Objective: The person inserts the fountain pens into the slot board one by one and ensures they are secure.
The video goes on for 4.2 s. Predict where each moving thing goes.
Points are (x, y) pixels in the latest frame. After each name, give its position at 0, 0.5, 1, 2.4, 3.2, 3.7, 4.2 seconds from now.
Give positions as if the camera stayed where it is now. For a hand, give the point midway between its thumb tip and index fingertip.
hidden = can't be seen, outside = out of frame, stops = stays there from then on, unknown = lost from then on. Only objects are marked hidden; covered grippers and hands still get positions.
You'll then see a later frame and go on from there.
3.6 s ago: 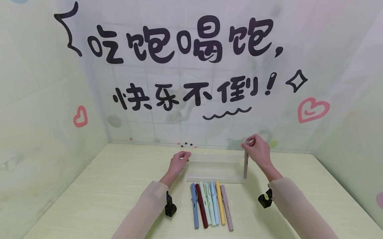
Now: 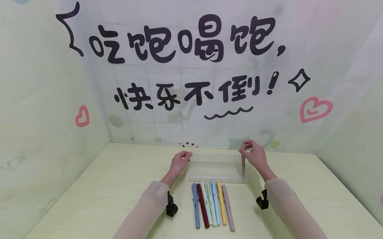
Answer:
right hand: (236, 147) (236, 146) (239, 146) (227, 172) (218, 187) (218, 189) (221, 188)

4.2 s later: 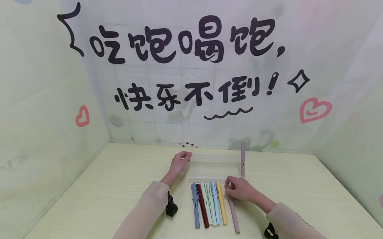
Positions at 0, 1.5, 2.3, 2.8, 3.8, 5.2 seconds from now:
mauve fountain pen: (233, 210) (238, 205) (237, 190) (238, 180) (239, 163) (240, 158)
right hand: (221, 188) (224, 183) (226, 169) (227, 160) (232, 145) (234, 142)

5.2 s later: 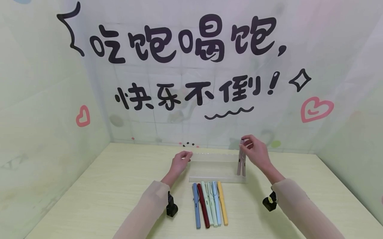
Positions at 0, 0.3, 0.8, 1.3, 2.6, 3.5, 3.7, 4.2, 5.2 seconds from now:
right hand: (235, 142) (235, 144) (233, 147) (233, 148) (233, 147) (234, 146) (235, 147) (232, 156) (222, 174)

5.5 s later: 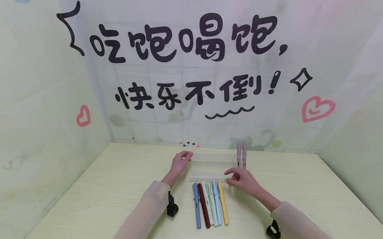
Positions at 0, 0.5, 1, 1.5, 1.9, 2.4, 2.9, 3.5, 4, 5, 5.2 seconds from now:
yellow fountain pen: (223, 202) (223, 202) (224, 203) (227, 204) (229, 206) (231, 207) (231, 205) (229, 197) (229, 191) (235, 174) (236, 171)
right hand: (220, 177) (216, 183) (213, 186) (214, 187) (215, 189) (216, 189) (216, 186) (218, 179) (219, 172) (227, 156) (228, 155)

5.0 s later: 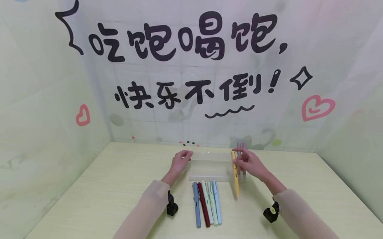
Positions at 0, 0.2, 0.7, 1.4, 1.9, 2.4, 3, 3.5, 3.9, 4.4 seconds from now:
yellow fountain pen: (235, 173) (236, 170) (238, 166) (237, 159) (237, 156) (236, 157) stops
right hand: (227, 156) (228, 154) (230, 149) (232, 143) (233, 141) (231, 144) (229, 147) stops

